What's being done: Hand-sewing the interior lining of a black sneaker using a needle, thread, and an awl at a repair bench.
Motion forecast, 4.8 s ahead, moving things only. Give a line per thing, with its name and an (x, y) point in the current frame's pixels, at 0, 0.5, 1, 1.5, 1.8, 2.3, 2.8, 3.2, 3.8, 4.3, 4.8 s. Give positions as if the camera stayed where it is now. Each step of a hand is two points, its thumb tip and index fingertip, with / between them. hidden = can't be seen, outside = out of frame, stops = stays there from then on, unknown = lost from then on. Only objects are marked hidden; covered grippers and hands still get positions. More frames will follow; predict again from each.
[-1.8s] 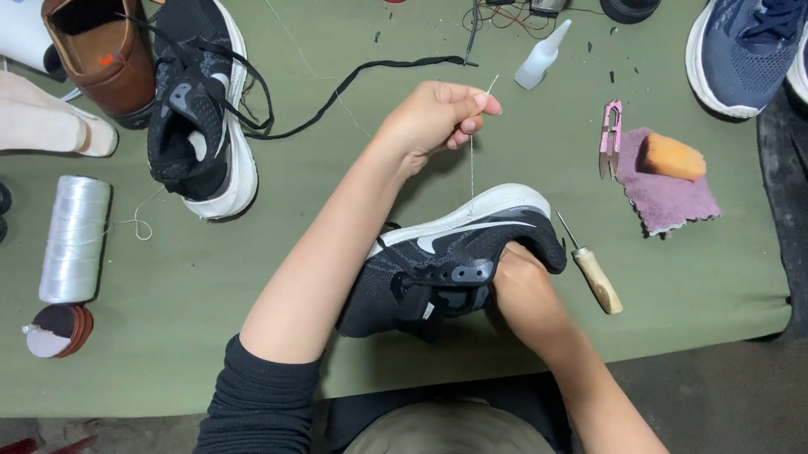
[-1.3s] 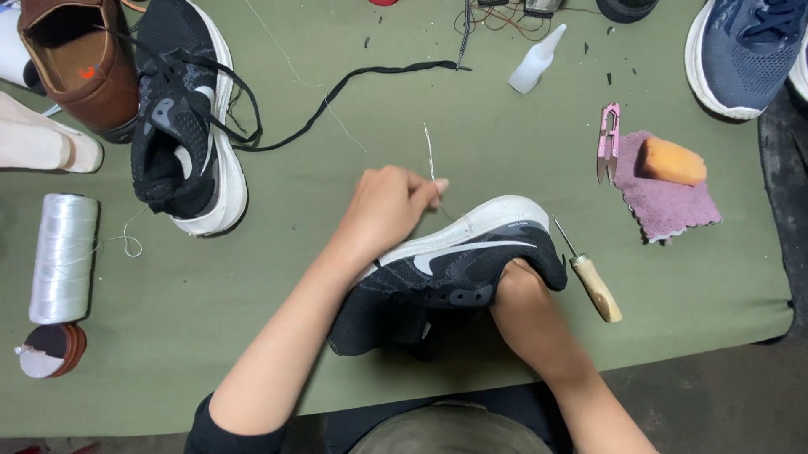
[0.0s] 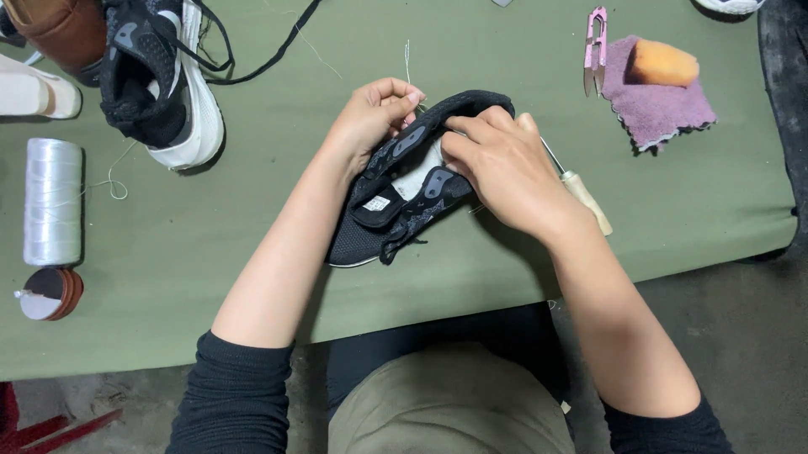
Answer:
black sneaker with white sole: (417, 177) (418, 186) (422, 191) (419, 190) (422, 188) (423, 180) (369, 154) (365, 160) (377, 177) (382, 179) (383, 180)
needle with white thread: (412, 88) (410, 87) (417, 88) (404, 100) (387, 84) (341, 69) (341, 69) (341, 69) (410, 111) (463, 122) (452, 144)
left hand: (421, 96)/(419, 101) (427, 88)/(431, 92) (417, 64)/(429, 91) (399, 94)/(406, 80) (356, 24)/(353, 7) (395, 183)/(393, 156) (349, 174)/(363, 136) (440, 208)/(393, 162) (416, 164)/(410, 169) (437, 157)/(432, 163) (433, 159)/(431, 162)
right hand: (450, 155)/(459, 161) (464, 140)/(468, 151) (464, 135)/(462, 146) (467, 135)/(466, 146) (453, 128)/(466, 140) (441, 145)/(449, 151) (423, 201)/(420, 190) (486, 152)/(480, 149) (445, 139)/(450, 146) (502, 100)/(512, 77) (455, 144)/(471, 150)

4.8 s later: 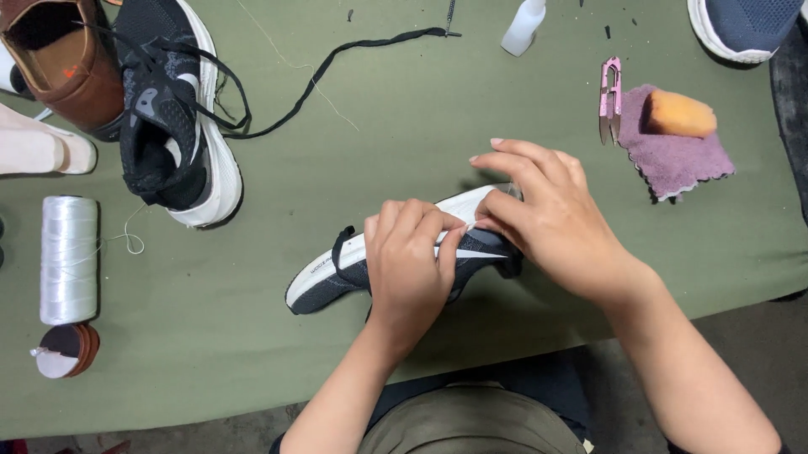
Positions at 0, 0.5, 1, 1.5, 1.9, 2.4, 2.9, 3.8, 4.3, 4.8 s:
black sneaker with white sole: (408, 246) (399, 231) (388, 190) (376, 188) (387, 195) (395, 188) (389, 195) (396, 197) stops
needle with white thread: (480, 219) (511, 179) (413, 142) (410, 160) (416, 169) (414, 166) (422, 168) (414, 148) (408, 124) (415, 115)
left hand: (457, 225)/(455, 228) (443, 198)/(442, 201) (391, 68)/(380, 81) (390, 146)/(394, 143) (391, 149)/(396, 131) (395, 143)/(385, 134) (405, 135)/(363, 155) (394, 131)/(412, 133) (401, 124)/(414, 107) (405, 122)/(413, 92)
right hand: (480, 212)/(495, 216) (544, 186)/(548, 174) (423, 237)/(424, 215) (428, 182)/(425, 183) (419, 179)/(443, 168) (432, 174)/(444, 173) (433, 167)/(441, 168) (436, 167)/(420, 164) (431, 166)/(424, 169) (431, 169)/(430, 174)

